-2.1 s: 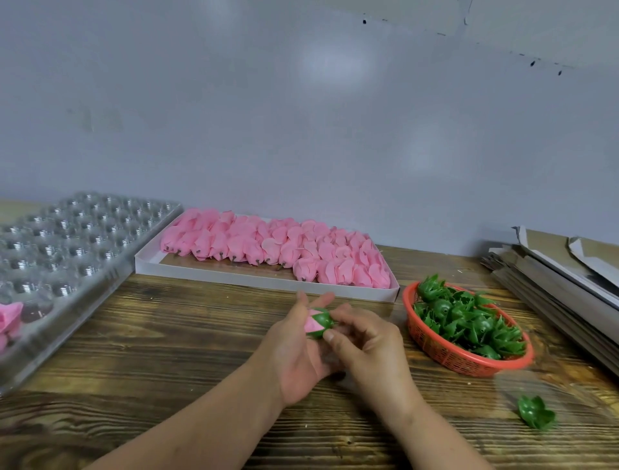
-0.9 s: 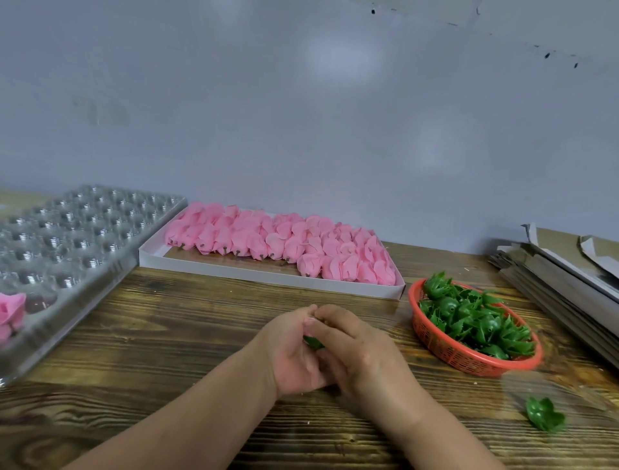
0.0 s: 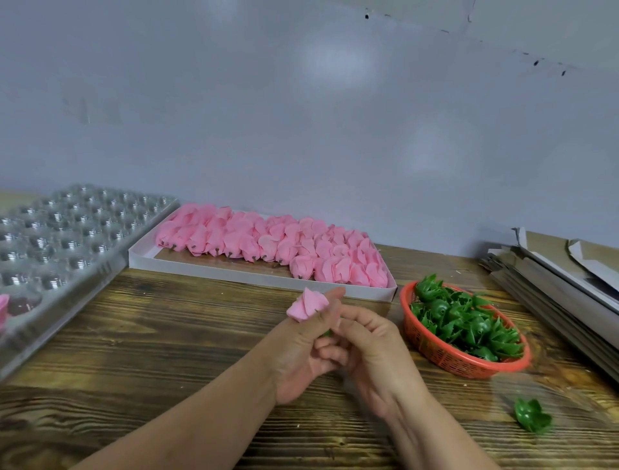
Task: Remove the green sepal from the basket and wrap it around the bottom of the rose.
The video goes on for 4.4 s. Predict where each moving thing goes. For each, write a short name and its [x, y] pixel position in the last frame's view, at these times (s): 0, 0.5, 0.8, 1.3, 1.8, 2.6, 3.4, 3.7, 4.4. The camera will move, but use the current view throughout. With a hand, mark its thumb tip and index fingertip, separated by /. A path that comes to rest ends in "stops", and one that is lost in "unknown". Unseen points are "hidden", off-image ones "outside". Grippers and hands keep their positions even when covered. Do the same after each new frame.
pink rose: [309, 306] [293, 304] [306, 303] [312, 306] [320, 312] [347, 343] [337, 329] [333, 327] [326, 325]
green plastic sepal: [326, 333] [316, 322] [327, 326] hidden hidden hidden hidden hidden hidden
left hand: [349, 310]/[358, 299] [326, 290]/[346, 300] [342, 304]/[350, 307] [361, 320]/[363, 312] [348, 324]/[339, 327] [371, 366]/[368, 348] [357, 342]/[348, 345] [350, 327]/[356, 330] [346, 324]/[354, 339]
right hand: [324, 321]/[316, 312] [308, 340]/[311, 310] [311, 334]/[308, 327] [317, 337]/[306, 329] [356, 313]/[355, 306] [356, 325]/[342, 314] [327, 331]/[347, 325] [322, 325]/[324, 311] [330, 320]/[330, 324]

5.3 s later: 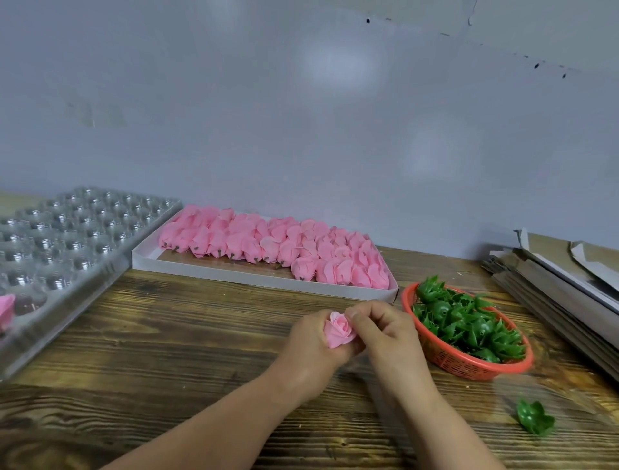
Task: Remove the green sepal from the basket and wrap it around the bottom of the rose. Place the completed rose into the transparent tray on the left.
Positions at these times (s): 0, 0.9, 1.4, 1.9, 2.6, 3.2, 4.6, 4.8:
pink rose: [339, 329] [339, 329] [340, 336] [348, 343] [329, 321] [315, 304] hidden hidden
left hand: [365, 342]/[362, 331] [363, 339]/[355, 331] [363, 343]/[356, 335] [366, 351]/[364, 343] [351, 329]/[360, 330] [339, 303]/[325, 323] unknown
right hand: [345, 311]/[343, 326] [360, 304]/[360, 317] [341, 316]/[344, 336] [347, 315]/[358, 337] [329, 335]/[322, 338] [358, 323]/[356, 310] unknown

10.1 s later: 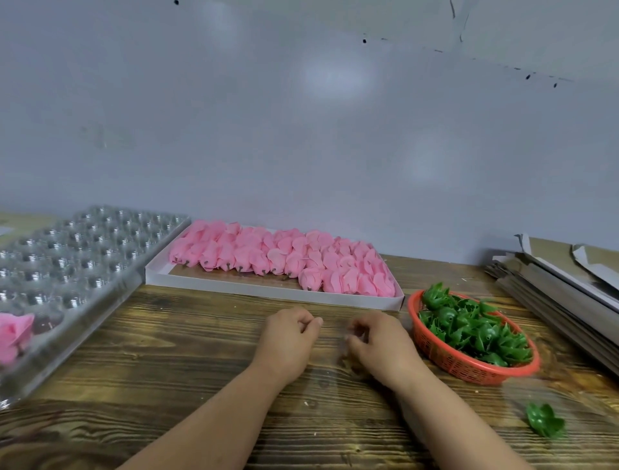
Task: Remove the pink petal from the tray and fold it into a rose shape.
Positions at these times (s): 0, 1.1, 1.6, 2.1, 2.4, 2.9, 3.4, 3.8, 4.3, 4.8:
pink rose: [310, 279] hidden hidden [330, 270] [313, 288] [318, 299] [312, 301] [311, 305] [299, 302] [305, 301]
left hand: [319, 316]/[316, 334] [311, 274]/[302, 265] [312, 280]/[309, 276] [335, 274]/[322, 265] [324, 293]/[320, 281] [328, 303]/[333, 293] [346, 296]/[364, 307] [343, 303]/[353, 315] [322, 287]/[339, 296] [331, 292]/[347, 297]
right hand: [345, 335]/[346, 337] [357, 315]/[356, 322] [356, 312]/[353, 318] [352, 310]/[348, 314] [332, 311]/[337, 303] [319, 313]/[327, 299] [325, 303]/[323, 306] [322, 301]/[313, 312] [305, 324]/[313, 307] [310, 317]/[314, 321]

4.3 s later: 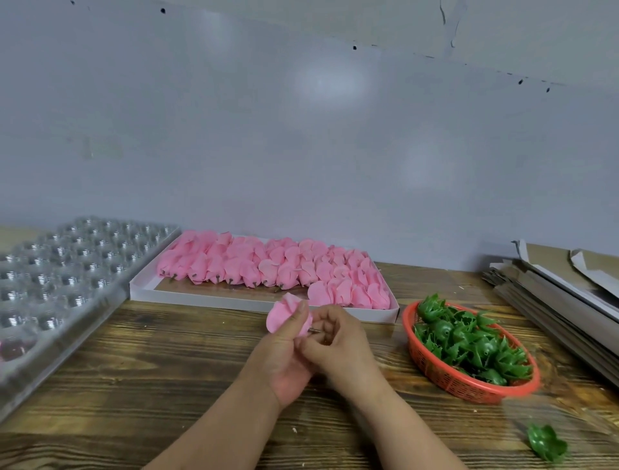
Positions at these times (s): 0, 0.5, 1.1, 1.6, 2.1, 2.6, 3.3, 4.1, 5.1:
left hand: [311, 303]/[330, 311] [320, 308]/[338, 312] [315, 301]/[337, 311] [316, 305]/[337, 313] [318, 307]/[336, 315] [312, 305]/[333, 315] [285, 290]/[313, 308] [317, 309]/[339, 310] [320, 306]/[343, 312]
right hand: [294, 341]/[301, 324] [298, 334]/[303, 340] [295, 343]/[302, 336] [291, 338]/[299, 345] [291, 349]/[298, 347] [295, 341]/[304, 351] [286, 348]/[296, 337] [297, 332]/[296, 338] [295, 343]/[308, 350]

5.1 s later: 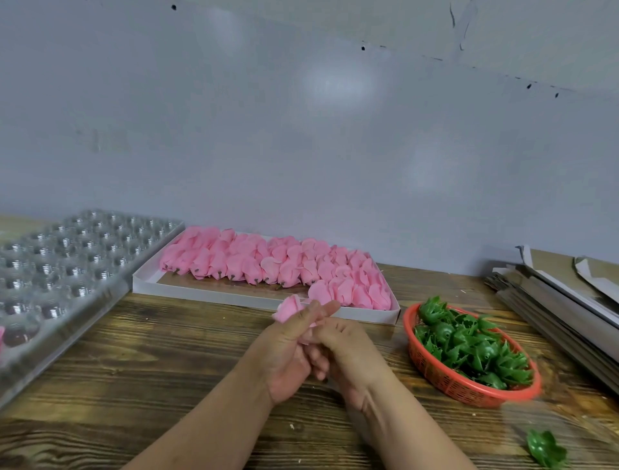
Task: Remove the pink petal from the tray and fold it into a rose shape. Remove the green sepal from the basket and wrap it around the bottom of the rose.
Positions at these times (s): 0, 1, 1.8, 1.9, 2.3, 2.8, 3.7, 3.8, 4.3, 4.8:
pink rose: [292, 313] [298, 315] [307, 316] [306, 313] [308, 319] [309, 321] [306, 319] [305, 321] [293, 320] [278, 317]
green plastic sepal: hidden hidden hidden hidden hidden hidden [339, 338] [337, 336] [325, 324] [310, 335]
left hand: [322, 303]/[345, 311] [341, 314]/[353, 313] [338, 314]/[328, 333] [335, 310]/[328, 327] [339, 313]/[327, 337] [338, 314]/[328, 338] [341, 331]/[336, 328] [334, 335]/[327, 329] [331, 327]/[333, 328] [273, 283]/[306, 297]
right hand: [295, 339]/[308, 347] [301, 337]/[301, 347] [436, 316]/[436, 321] [436, 337]/[439, 338] [440, 345]/[429, 349] [446, 321]/[440, 330] [343, 311]/[345, 317] [343, 310]/[345, 318] [328, 336]/[318, 311] [311, 345]/[307, 326]

